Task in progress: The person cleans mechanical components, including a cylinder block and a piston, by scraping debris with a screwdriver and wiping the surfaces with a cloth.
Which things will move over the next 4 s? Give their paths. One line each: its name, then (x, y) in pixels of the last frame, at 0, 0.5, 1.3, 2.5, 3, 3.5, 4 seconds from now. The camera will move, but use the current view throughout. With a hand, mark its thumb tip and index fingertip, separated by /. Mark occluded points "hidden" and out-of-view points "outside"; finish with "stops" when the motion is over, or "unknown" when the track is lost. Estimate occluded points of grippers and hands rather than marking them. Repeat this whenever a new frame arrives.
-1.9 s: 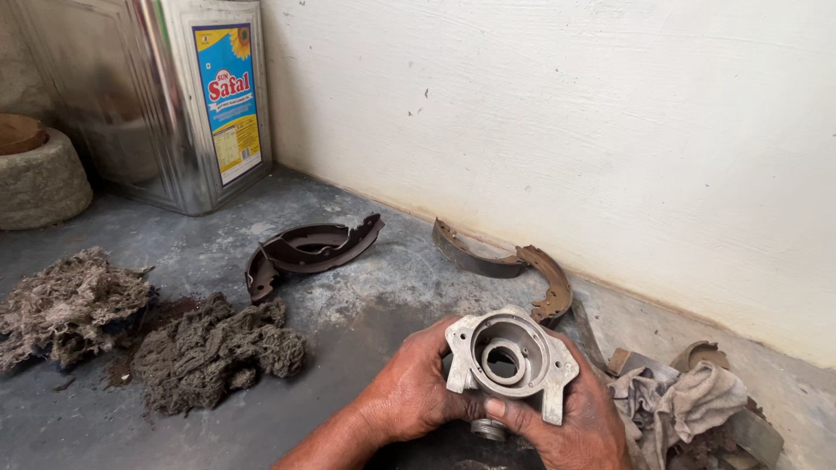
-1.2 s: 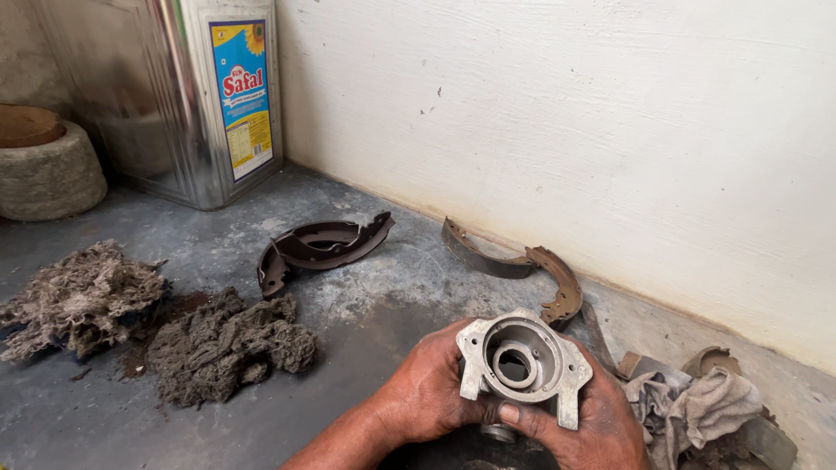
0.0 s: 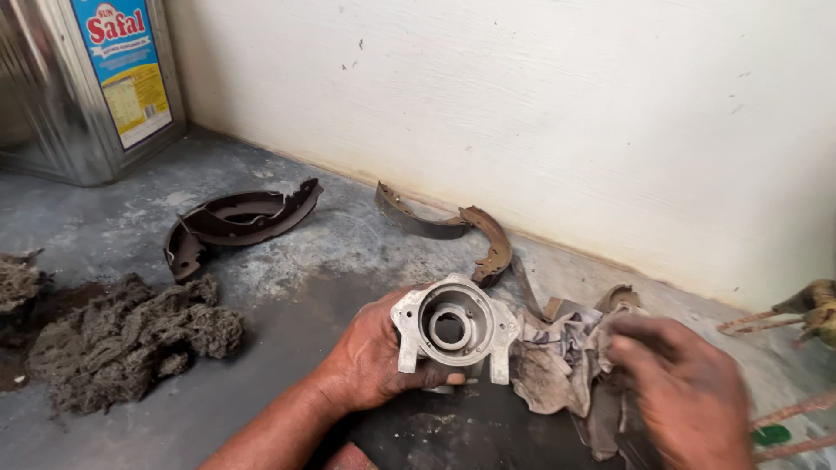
green and yellow screwdriver: (771, 436) (770, 441) (714, 384) (555, 292) (591, 313) (573, 323) (600, 311)
left hand: (461, 385)/(462, 301) (458, 388)/(456, 300) (455, 390)/(456, 296) (457, 383)/(456, 301) (455, 386)/(459, 297) (456, 392)/(458, 299) (453, 365)/(458, 295)
right hand: (619, 346)/(619, 338) (664, 417)/(663, 404) (614, 371)/(622, 364) (492, 303)/(496, 300) (521, 323)/(530, 318) (516, 343)/(525, 340) (538, 330)/(552, 325)

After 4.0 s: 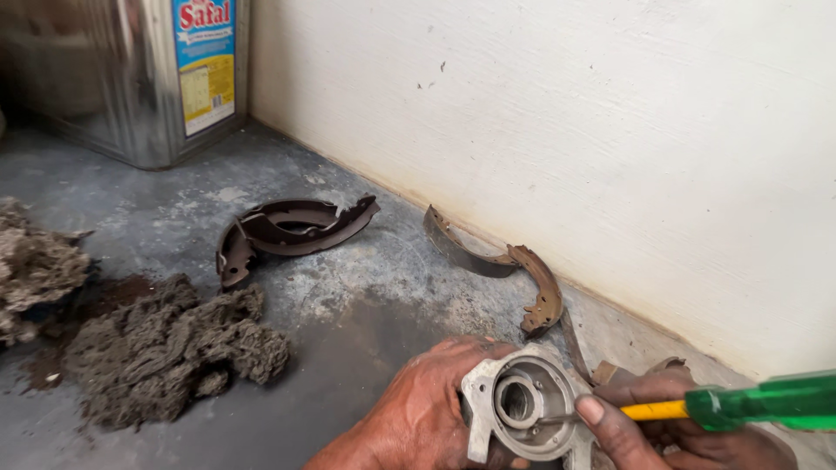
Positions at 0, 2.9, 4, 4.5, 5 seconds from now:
flanged metal housing with two prongs: (529, 407) (521, 353) (547, 400) (456, 312) (437, 322)
green and yellow screwdriver: (692, 409) (664, 447) (665, 451) (668, 451) (685, 457)
left hand: (523, 447)/(525, 359) (534, 420)/(509, 326) (553, 462)/(524, 354) (473, 354)/(437, 311) (443, 365)/(385, 282)
right hand: (598, 405)/(614, 401) (607, 422)/(603, 421) (600, 426)/(594, 429) (601, 424)/(595, 428) (615, 426)/(611, 428)

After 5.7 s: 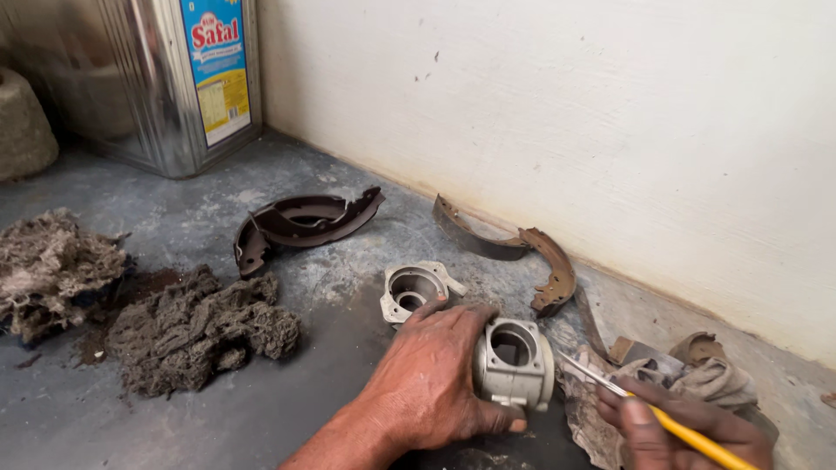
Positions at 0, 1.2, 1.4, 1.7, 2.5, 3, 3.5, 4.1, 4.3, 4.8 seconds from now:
metal cylinder block: (515, 363) (534, 377) (534, 379) (536, 380) (538, 381) (535, 376) (512, 357) (502, 360) (493, 362) (469, 362)
green and yellow screwdriver: (712, 450) (660, 421) (658, 426) (660, 426) (681, 421) (691, 422) (699, 403) (675, 423) (662, 434) outside
dirty grey wiping cloth: (653, 385) (653, 385) (653, 385) (653, 385) (653, 385) (653, 385) (653, 385) (598, 382) (518, 357) (494, 334)
left hand: (518, 430)/(490, 307) (522, 456)/(519, 331) (518, 454)/(518, 338) (517, 454)/(519, 337) (515, 453)/(516, 337) (523, 455)/(516, 333) (509, 434)/(498, 321) (516, 413)/(495, 317) (510, 410)/(498, 313) (486, 387)/(489, 312)
right hand: (644, 401)/(632, 400) (582, 385)/(584, 390) (582, 386)/(582, 389) (586, 387)/(588, 386) (587, 388)/(588, 382) (601, 386)/(604, 377) (684, 430)/(712, 411) (663, 406)/(655, 404) (564, 365)/(556, 354) (490, 381)/(497, 355)

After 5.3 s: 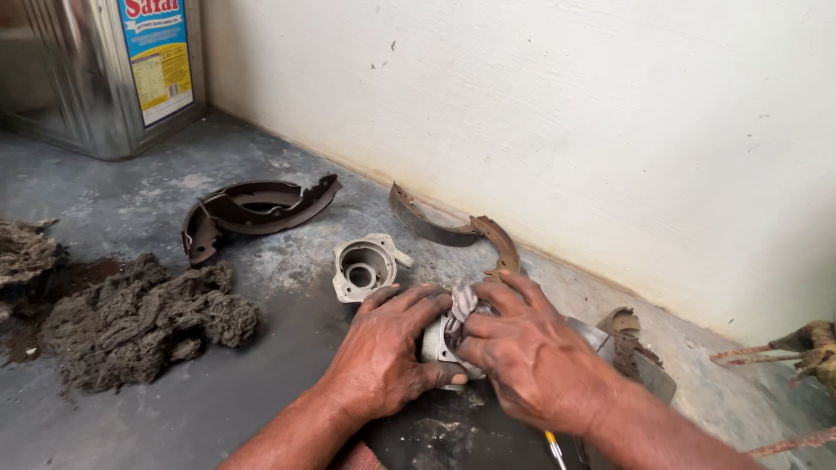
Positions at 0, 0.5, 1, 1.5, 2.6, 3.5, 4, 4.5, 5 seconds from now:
metal cylinder block: (444, 345) (467, 335) (448, 349) (459, 340) (450, 348) (449, 349) (445, 345) (464, 342) (451, 347)
dirty grey wiping cloth: (470, 308) (523, 299) (462, 309) (491, 316) (463, 307) (468, 331) (459, 334) (485, 290) (475, 322)
left hand: (461, 385)/(449, 300) (466, 382)/(461, 300) (467, 381)/(453, 301) (468, 387)/(459, 303) (465, 384)/(453, 314) (455, 375)/(460, 304) (456, 364)/(459, 305) (470, 381)/(462, 300) (466, 378)/(461, 306)
right hand: (495, 356)/(465, 360) (517, 343)/(515, 310) (496, 373)/(488, 336) (501, 359)/(498, 342) (484, 373)/(474, 346) (462, 336)/(473, 313) (469, 362)/(470, 317) (505, 325)/(494, 316) (475, 385)/(481, 333)

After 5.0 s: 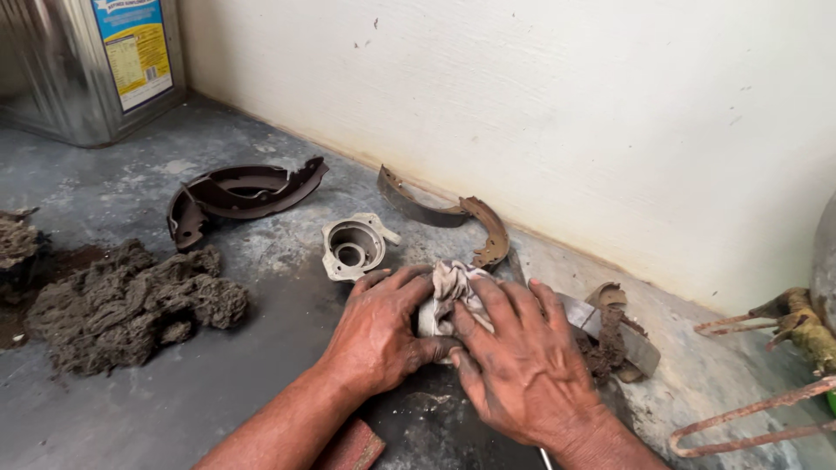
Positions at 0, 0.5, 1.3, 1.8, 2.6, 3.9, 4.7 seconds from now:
dirty grey wiping cloth: (456, 294) (458, 295) (466, 289) (465, 286) (435, 335) (461, 385) (462, 383)
left hand: (451, 351)/(444, 281) (453, 352)/(443, 273) (451, 354)/(444, 274) (453, 357)/(447, 276) (448, 350)/(444, 277) (435, 337)/(451, 275) (435, 345)/(446, 275)
right hand: (460, 357)/(464, 306) (485, 333)/(472, 313) (469, 334)/(473, 335) (475, 332)/(462, 325) (466, 297)/(455, 296) (442, 350)/(453, 333) (423, 354)/(450, 336)

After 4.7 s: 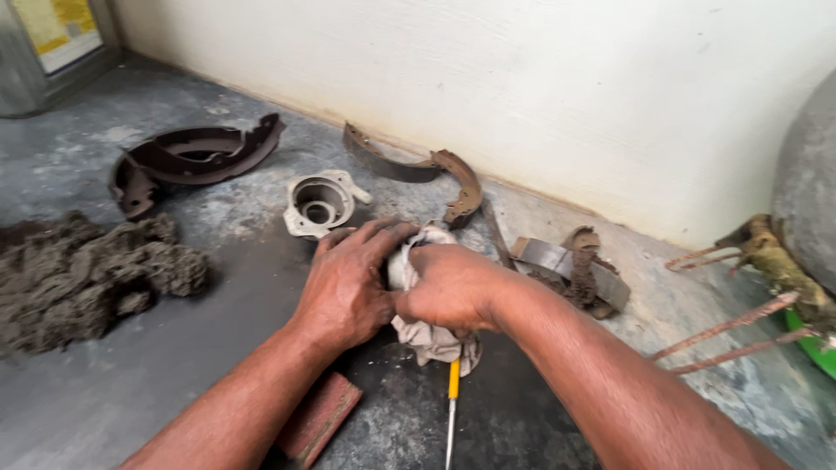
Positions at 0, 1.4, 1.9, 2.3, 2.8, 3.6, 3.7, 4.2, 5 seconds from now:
metal cylinder block: (401, 268) (392, 271) (419, 301) (425, 298) (432, 295) (421, 302) (425, 303) (404, 277) (405, 246)
dirty grey wiping cloth: (434, 329) (418, 259) (401, 269) (408, 261) (407, 278) (407, 265) (402, 272) (424, 281) (432, 288)
left hand: (406, 295)/(412, 224) (417, 304)/(398, 237) (422, 308)/(407, 228) (412, 302)/(414, 230) (433, 306)/(412, 231) (427, 311)/(418, 229) (426, 313)/(415, 230) (421, 307)/(416, 230) (428, 251)/(391, 222)
right hand: (392, 304)/(420, 285) (441, 303)/(441, 292) (466, 293)/(461, 293) (421, 287)/(407, 282) (451, 277)/(464, 280) (449, 289)/(445, 288) (461, 287)/(464, 284) (430, 282)/(417, 294) (466, 291)/(463, 302)

